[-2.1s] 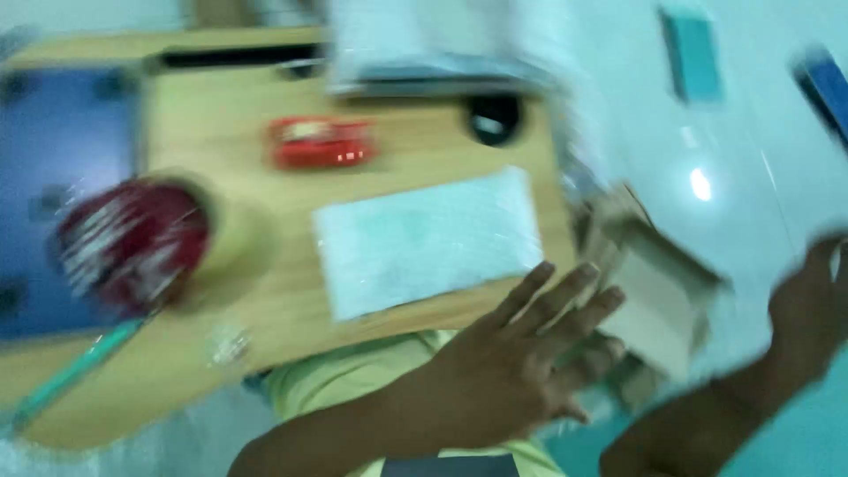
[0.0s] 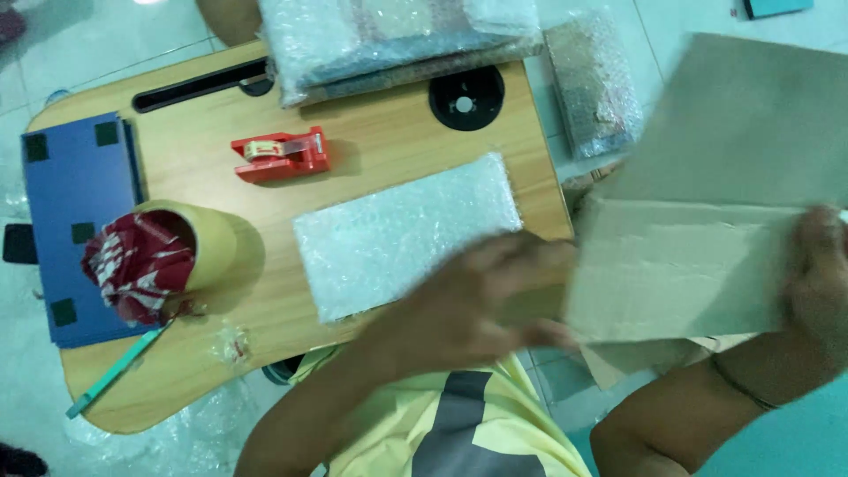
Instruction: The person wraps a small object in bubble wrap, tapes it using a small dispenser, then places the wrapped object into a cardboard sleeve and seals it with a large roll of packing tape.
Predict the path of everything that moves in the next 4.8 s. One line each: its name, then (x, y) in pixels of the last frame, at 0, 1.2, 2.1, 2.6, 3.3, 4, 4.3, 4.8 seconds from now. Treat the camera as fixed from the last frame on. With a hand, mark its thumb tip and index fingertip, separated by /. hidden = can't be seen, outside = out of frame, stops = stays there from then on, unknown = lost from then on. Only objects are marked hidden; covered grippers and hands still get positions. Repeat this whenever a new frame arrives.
bubble-wrapped flat package: (408, 236) (295, 349) (426, 261) (419, 241) (421, 242) (421, 245) (428, 242) (415, 257)
folded cardboard sleeve with red stripes: hidden (537, 132) (449, 163) (446, 185) (443, 196) (442, 197) (447, 190) (440, 215)
left hand: (566, 340)/(565, 246) (293, 445)/(262, 343) (433, 305)/(432, 225) (432, 282)/(418, 230) (430, 272)/(416, 212) (438, 285)/(412, 211) (399, 243)/(412, 199) (398, 251)/(400, 215)

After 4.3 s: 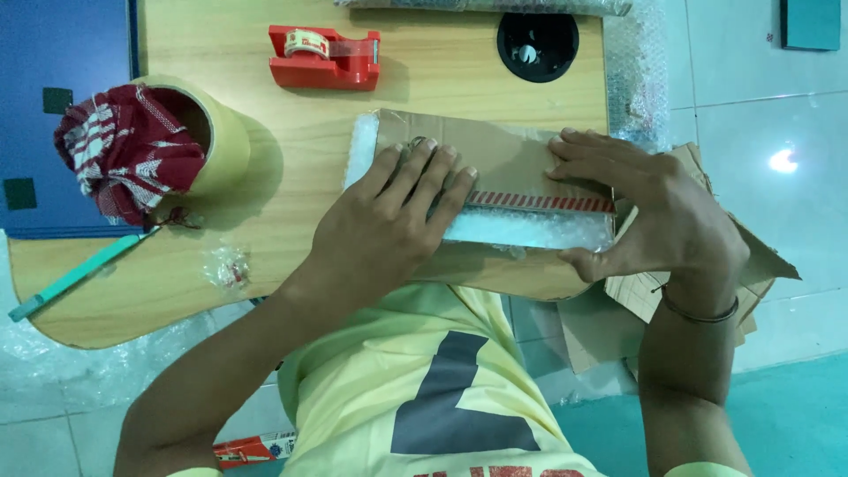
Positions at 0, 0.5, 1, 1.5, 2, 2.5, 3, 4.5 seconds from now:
bubble-wrapped flat package: (477, 212) (478, 224) (489, 200) (480, 136) (489, 141) (447, 136) (474, 165) (431, 251)
folded cardboard sleeve with red stripes: (497, 162) (491, 185) (490, 226) (475, 182) (475, 188) (441, 184) (460, 192) (416, 203)
maroon and white patterned cloth: (126, 152) (126, 152) (126, 152) (126, 152) (126, 152) (126, 152) (126, 152) (154, 165)
left hand: (433, 208)/(461, 163) (444, 215)/(455, 177) (428, 196)/(438, 187) (412, 150)/(440, 152) (432, 158)/(454, 153) (430, 198)/(426, 106) (383, 191)/(370, 89) (224, 246)/(129, 125)
right hand: (566, 258)/(561, 173) (535, 249)/(543, 205) (564, 238)/(546, 184) (532, 191)/(568, 143) (540, 192)/(586, 157) (544, 192)/(584, 148) (554, 190)/(573, 164) (484, 222)/(475, 177)

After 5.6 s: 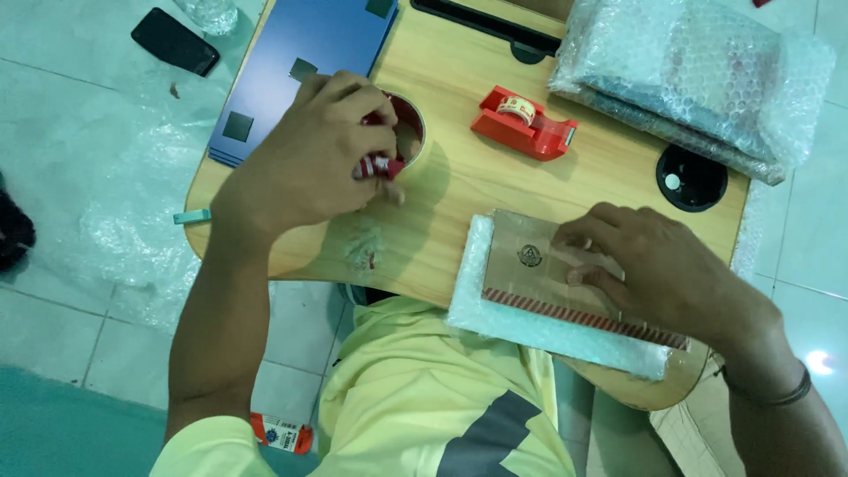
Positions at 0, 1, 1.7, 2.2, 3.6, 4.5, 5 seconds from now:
maroon and white patterned cloth: (371, 152) (238, 115) stops
large roll of clear packing tape: (398, 143) (415, 130) (550, 167) (566, 138) (573, 153) (547, 162) (544, 169)
left hand: (395, 190)/(386, 155) (435, 170)/(428, 142) (509, 218)/(520, 204) (533, 199)/(541, 180) (542, 208)/(539, 196) (540, 220)/(548, 194) (530, 230)/(554, 194)
right hand: (574, 272)/(564, 245) (565, 282)/(529, 241) (599, 179)/(560, 183) (572, 196)/(563, 183) (598, 184)/(589, 191) (572, 181)/(617, 132) (582, 170)/(594, 174)

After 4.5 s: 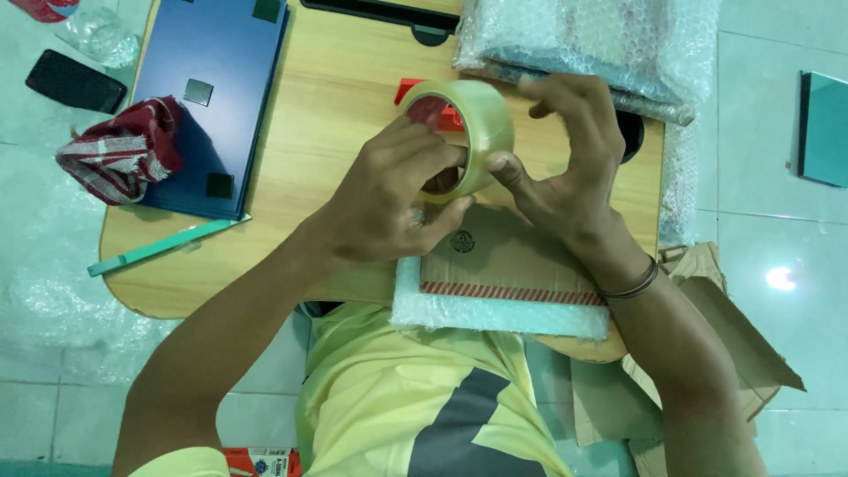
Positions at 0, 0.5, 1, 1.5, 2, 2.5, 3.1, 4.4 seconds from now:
left hand: (464, 198)/(463, 171) (460, 209)/(472, 170) (462, 203)/(473, 167) (458, 207)/(474, 162) (454, 197)/(466, 154) (449, 190)/(472, 151) (439, 182)/(467, 143) (415, 188)/(442, 154)
right hand: (485, 154)/(518, 96) (494, 140)/(506, 142) (503, 132)/(516, 130) (515, 128)/(508, 131) (494, 135)/(503, 131) (517, 114)/(517, 117) (536, 116)/(506, 126) (498, 171)/(520, 130)

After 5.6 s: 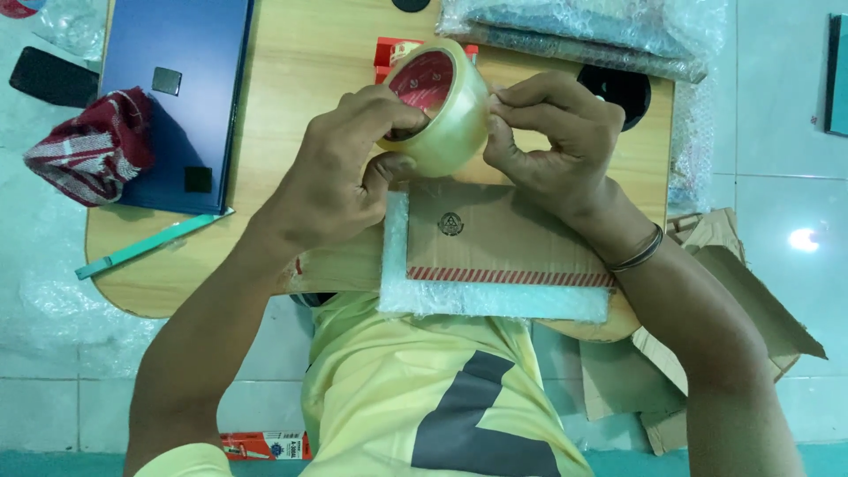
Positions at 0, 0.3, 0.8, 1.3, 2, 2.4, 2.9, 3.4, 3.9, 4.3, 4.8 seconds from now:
large roll of clear packing tape: (436, 107) (435, 110) (434, 105) (428, 101) (428, 94) (421, 91) (429, 103) (436, 120) (432, 117) (432, 123) (441, 126)
small red tape dispenser: (408, 56) (408, 56) (408, 56) (408, 56) (384, 55) (385, 39) (396, 44) (405, 48) stops
left hand: (396, 166)/(422, 124) (399, 162)/(419, 120) (399, 162)/(419, 119) (397, 158)/(417, 117) (393, 152)/(413, 103) (390, 150)/(423, 105) (390, 153)/(423, 106) (389, 155)/(427, 112) (390, 152)/(422, 112) (389, 162)/(433, 119) (376, 171)/(426, 119)
right hand: (489, 123)/(495, 106) (487, 133)/(494, 116) (491, 119)/(493, 111) (488, 117)/(488, 103) (480, 124)/(490, 102) (481, 99)/(487, 91) (492, 109)/(494, 103) (482, 127)/(492, 76) (490, 123)/(491, 123) (489, 122)/(497, 126) (507, 119)/(503, 129)

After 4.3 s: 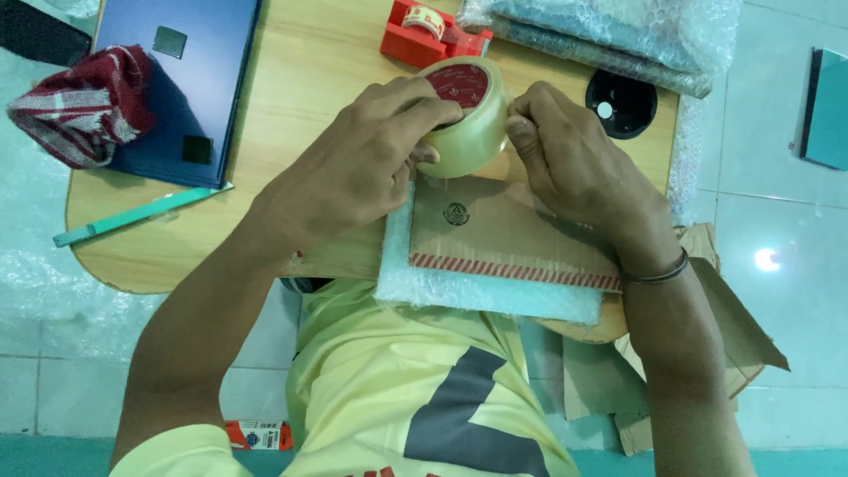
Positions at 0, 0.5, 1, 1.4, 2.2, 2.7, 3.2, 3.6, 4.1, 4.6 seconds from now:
large roll of clear packing tape: (456, 117) (465, 121) (457, 120) (468, 127) (463, 119) (462, 104) (465, 102) (475, 105) (476, 114) (476, 124)
left hand: (410, 152)/(459, 112) (395, 161)/(453, 112) (395, 154)/(447, 115) (397, 156)/(449, 115) (420, 144)/(455, 111) (395, 145)/(449, 115) (413, 147)/(445, 111) (424, 170)/(447, 131) (410, 184)/(456, 137) (427, 198)/(457, 159)
right hand: (512, 120)/(517, 126) (530, 118)/(523, 128) (532, 114)/(528, 123) (503, 158)/(514, 95) (518, 127)/(516, 111) (504, 143)/(513, 90) (524, 140)/(517, 78) (507, 156)/(524, 76) (503, 154)/(519, 91) (507, 165)/(510, 99)

